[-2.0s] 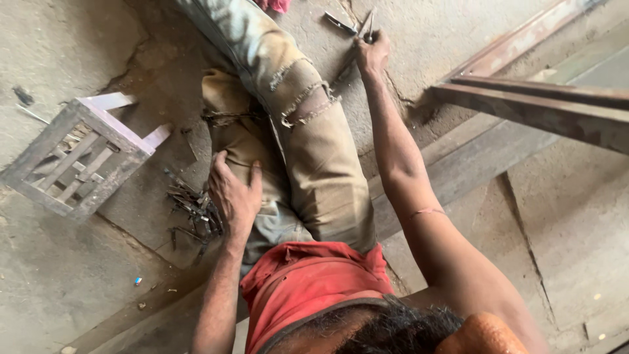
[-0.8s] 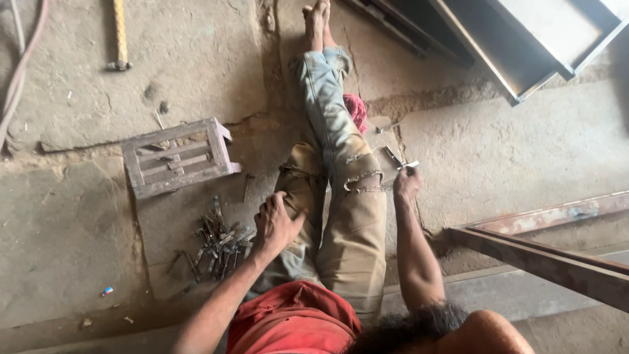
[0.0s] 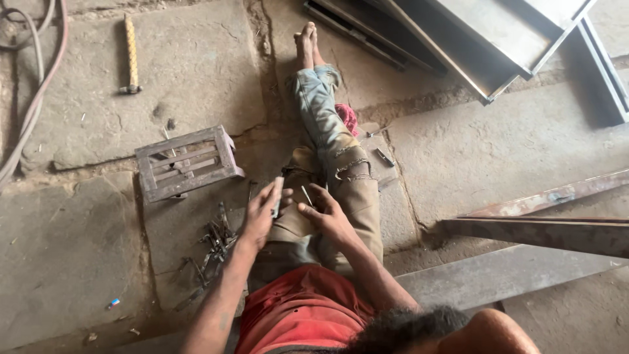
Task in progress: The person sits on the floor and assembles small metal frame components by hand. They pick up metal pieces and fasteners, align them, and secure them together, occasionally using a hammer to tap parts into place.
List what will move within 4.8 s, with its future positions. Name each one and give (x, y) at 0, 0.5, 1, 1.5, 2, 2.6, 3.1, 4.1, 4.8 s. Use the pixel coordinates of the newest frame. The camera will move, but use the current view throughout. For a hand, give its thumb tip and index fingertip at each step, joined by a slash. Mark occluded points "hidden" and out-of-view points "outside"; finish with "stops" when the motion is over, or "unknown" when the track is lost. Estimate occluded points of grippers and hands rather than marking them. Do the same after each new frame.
small flat metal bracket: (277, 196) (276, 190) (281, 186) (284, 187) (282, 188) (292, 192) (296, 190) (302, 189) (282, 208)
T-handle tap wrench: (309, 198) (291, 204) (290, 209) (293, 205) hidden hidden (318, 209) (312, 205) (308, 220)
left hand: (278, 191)/(283, 180) (277, 196)/(283, 189) (282, 195)/(287, 188) (285, 194)/(289, 191) (280, 198)/(286, 190) (293, 201)/(297, 192) (279, 189)/(289, 165) (285, 196)/(306, 185) (298, 203)/(283, 219)
right hand: (302, 206)/(308, 188) (300, 220)/(287, 209) (298, 223)/(288, 214) (299, 219)/(292, 210) (295, 227)/(288, 216) (298, 228)/(292, 210) (311, 211)/(311, 209) (316, 214)/(316, 212) (300, 248)/(299, 240)

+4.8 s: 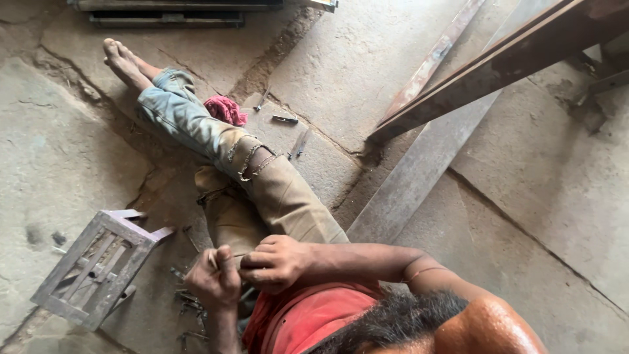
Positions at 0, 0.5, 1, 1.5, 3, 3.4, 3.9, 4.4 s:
small flat metal bracket: (213, 260) hidden hidden hidden hidden hidden hidden (233, 257)
T-handle tap wrench: (243, 252) (246, 269) (248, 263) (250, 257) (263, 240) (273, 251) (260, 245) hidden
left hand: (223, 245)/(225, 266) (206, 240)/(216, 252) (248, 255)/(234, 268) (217, 236)/(231, 249) (253, 230)/(238, 251) (251, 230)/(250, 247) (222, 229)/(231, 243) (251, 243)/(241, 255)
right hand: (257, 279)/(250, 273) (252, 275)/(246, 262) (252, 268)/(246, 255) (264, 265)/(254, 254) (269, 223)/(270, 208) (275, 264)/(276, 260) (264, 257)/(268, 230) (262, 243)/(259, 239)

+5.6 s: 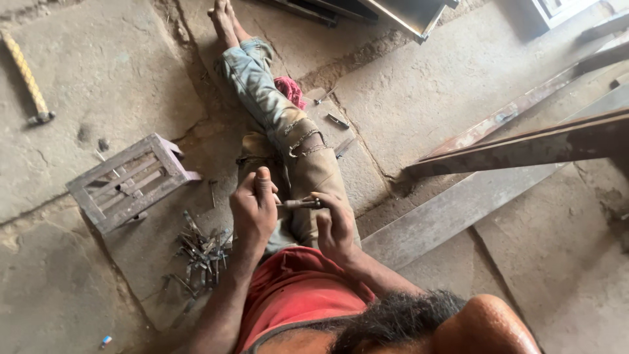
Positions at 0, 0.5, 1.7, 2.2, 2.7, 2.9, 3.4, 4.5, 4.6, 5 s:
T-handle tap wrench: (300, 204) (334, 198) (322, 204) (310, 213) (318, 193) (304, 199) (320, 197) (289, 211) (289, 213) (300, 217)
left hand: (272, 172)/(277, 192) (332, 198)/(309, 198) (310, 180)/(301, 189) (288, 190)/(284, 202) (314, 192)/(295, 198) (284, 174)/(281, 188) (323, 201)/(299, 201) (256, 185)/(267, 202) (253, 185)/(267, 204) (296, 205)/(279, 213)
right hand: (320, 211)/(319, 196) (329, 199)/(326, 191) (340, 191)/(338, 182) (319, 232)/(321, 204) (319, 183)/(311, 199) (312, 216)/(321, 193) (324, 198)/(318, 197) (300, 228)/(306, 200) (299, 233)/(305, 203) (309, 209)/(309, 193)

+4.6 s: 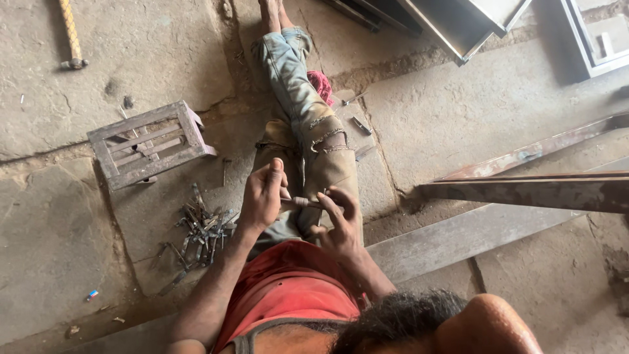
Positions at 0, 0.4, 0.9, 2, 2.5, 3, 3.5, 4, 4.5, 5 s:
T-handle tap wrench: (306, 202) (312, 208) (311, 213) (314, 209) (303, 200) (314, 205) (302, 201) (310, 203) (313, 210) (305, 202)
left hand: (277, 166)/(285, 188) (316, 195)/(296, 199) (289, 171)/(296, 194) (295, 186)/(296, 197) (279, 169)/(284, 188) (297, 184)/(293, 198) (277, 166)/(285, 187) (311, 187)/(295, 191) (304, 191)/(296, 198) (283, 169)/(289, 189)
right hand: (312, 223)/(324, 196) (322, 203)/(325, 187) (318, 234)/(325, 203) (331, 208)/(330, 202) (308, 221)/(321, 197) (326, 203)/(324, 198) (303, 220)/(316, 193) (320, 192)/(311, 202) (319, 215)/(329, 198) (309, 224)/(318, 198)

